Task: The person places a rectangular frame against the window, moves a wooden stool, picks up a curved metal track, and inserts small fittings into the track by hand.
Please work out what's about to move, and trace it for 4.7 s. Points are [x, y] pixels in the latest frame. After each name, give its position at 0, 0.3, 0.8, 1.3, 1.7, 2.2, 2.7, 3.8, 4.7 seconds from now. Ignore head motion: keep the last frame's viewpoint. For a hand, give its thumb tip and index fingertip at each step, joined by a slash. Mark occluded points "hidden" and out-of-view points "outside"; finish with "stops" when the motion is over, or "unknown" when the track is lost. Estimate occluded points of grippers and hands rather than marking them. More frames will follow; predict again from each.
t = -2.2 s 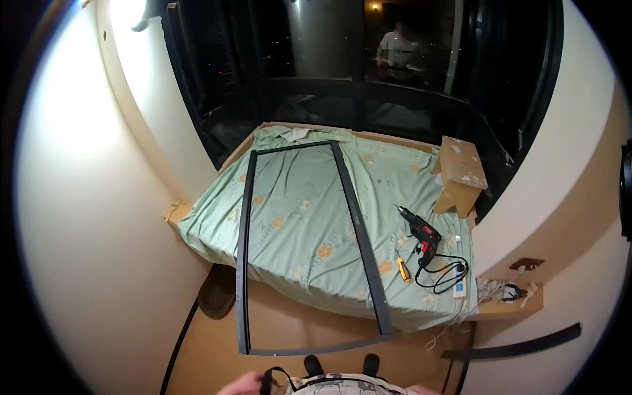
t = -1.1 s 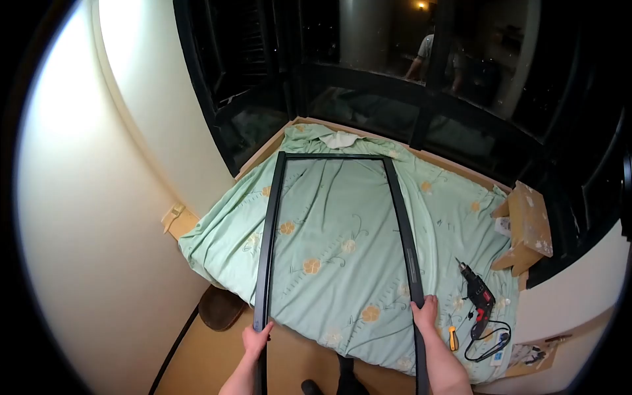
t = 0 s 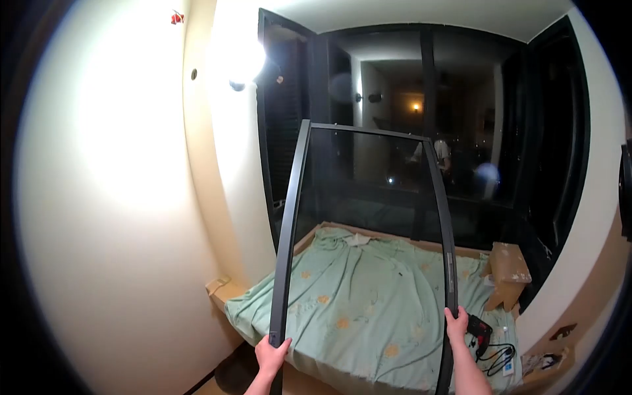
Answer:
black framed glass window sash: [367, 259] [376, 205] [356, 151] [324, 134] [312, 140] [301, 147] [296, 148] [304, 174] [304, 174]
left hand: [288, 340]/[278, 344] [305, 281]/[296, 284] [294, 202]/[292, 213] [277, 177]/[275, 183] [276, 183]/[273, 187] [275, 203]/[271, 204] [271, 210]/[266, 211] [273, 230]/[259, 225] [341, 364]/[342, 359]
right hand: [446, 310]/[454, 306] [449, 253]/[452, 256] [417, 185]/[424, 182] [378, 167]/[387, 165] [363, 165]/[369, 162] [353, 174]/[360, 171] [346, 179]/[352, 176] [375, 372]/[381, 374] [491, 313]/[488, 313]

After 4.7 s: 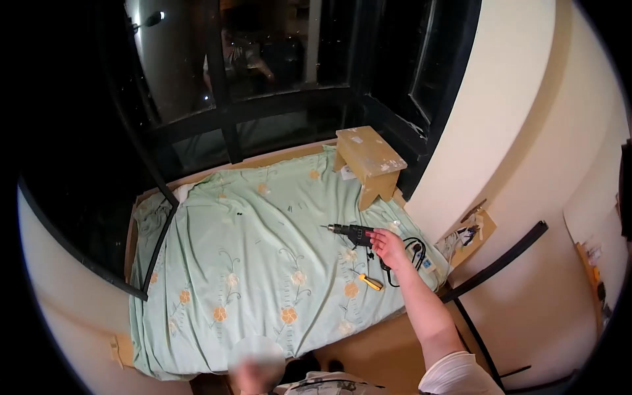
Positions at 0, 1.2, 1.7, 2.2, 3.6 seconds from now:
small wooden stool: [369, 162] [369, 162] [367, 159] [365, 157] [321, 390]
left hand: [262, 364]/[258, 357] outside outside outside outside
right hand: [381, 230]/[376, 231] [349, 179]/[349, 176] [395, 164]/[383, 174] [383, 156]/[381, 157] [336, 380]/[337, 377]

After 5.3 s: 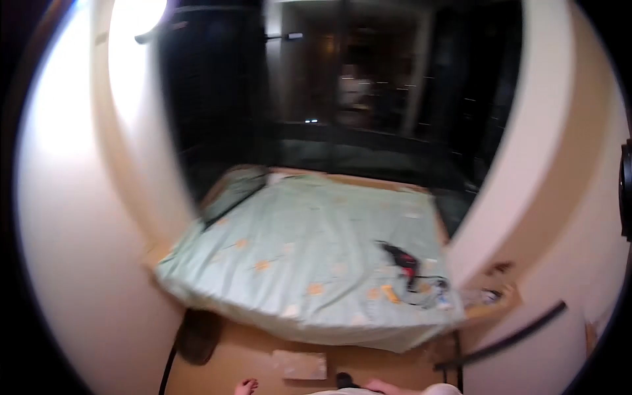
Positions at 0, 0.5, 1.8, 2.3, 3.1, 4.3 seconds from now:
left hand: [257, 385]/[257, 384] [282, 388]/[279, 389] [264, 364]/[269, 363] [258, 314]/[256, 313] [242, 298]/[235, 300] [238, 311]/[234, 312]
right hand: [364, 382]/[366, 383] [437, 221]/[435, 216] [357, 371]/[354, 371] [343, 337]/[341, 340] [378, 313]/[376, 313] [393, 270]/[393, 273]

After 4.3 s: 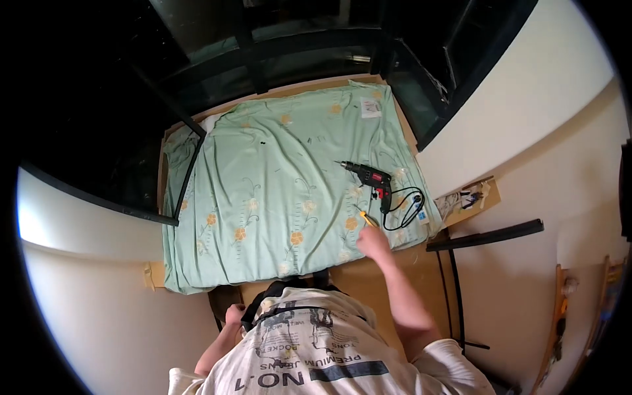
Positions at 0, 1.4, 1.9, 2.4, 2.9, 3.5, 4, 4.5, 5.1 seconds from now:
left hand: [247, 309]/[245, 308] [247, 312]/[245, 310] [250, 312]/[248, 310] [254, 313]/[251, 311] [255, 312]/[253, 310] [196, 257]/[188, 251] [263, 299]/[261, 296] [266, 301]/[264, 298] [248, 247]/[261, 240]
right hand: [363, 239]/[364, 239] [353, 297]/[355, 299] [357, 299]/[359, 302] [359, 299]/[361, 301] [360, 297]/[362, 300] [363, 301]/[365, 303] [358, 300]/[360, 302] stops

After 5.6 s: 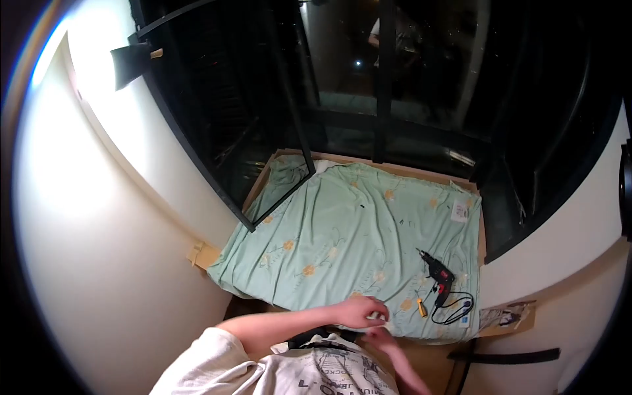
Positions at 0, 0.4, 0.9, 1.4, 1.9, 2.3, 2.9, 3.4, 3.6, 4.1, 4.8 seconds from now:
left hand: [382, 323]/[385, 320] [443, 366]/[443, 364] [427, 354]/[423, 351] [426, 351]/[426, 349] [422, 355]/[422, 354] [414, 354]/[410, 355] [404, 361]/[400, 360] [411, 364]/[410, 364] [436, 370]/[442, 368] [430, 366]/[430, 367] [434, 369]/[431, 369]
right hand: [361, 342]/[365, 343] [269, 369]/[258, 363] [269, 361]/[257, 357] [261, 357]/[249, 353] [267, 359]/[255, 352] [273, 368]/[264, 360] [268, 358]/[256, 351] [264, 361]/[254, 354] [269, 358]/[260, 350] [283, 348]/[274, 338] [282, 346]/[274, 337]

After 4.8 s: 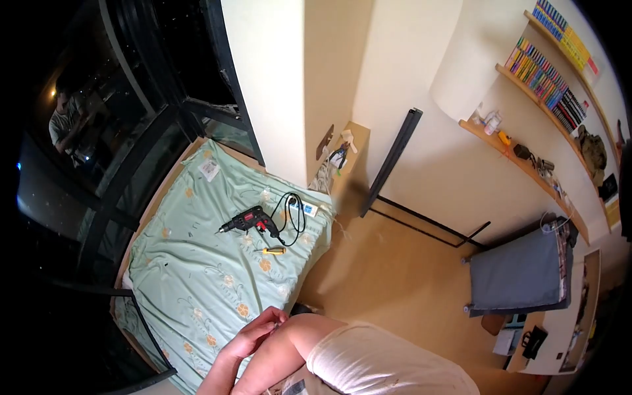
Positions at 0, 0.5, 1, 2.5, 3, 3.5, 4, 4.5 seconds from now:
left hand: [274, 327]/[284, 320] [272, 332]/[280, 325] [247, 347]/[256, 349] [247, 330]/[264, 322] [238, 338]/[253, 331] [233, 355]/[246, 347] [231, 360]/[244, 361] [230, 372]/[243, 372]

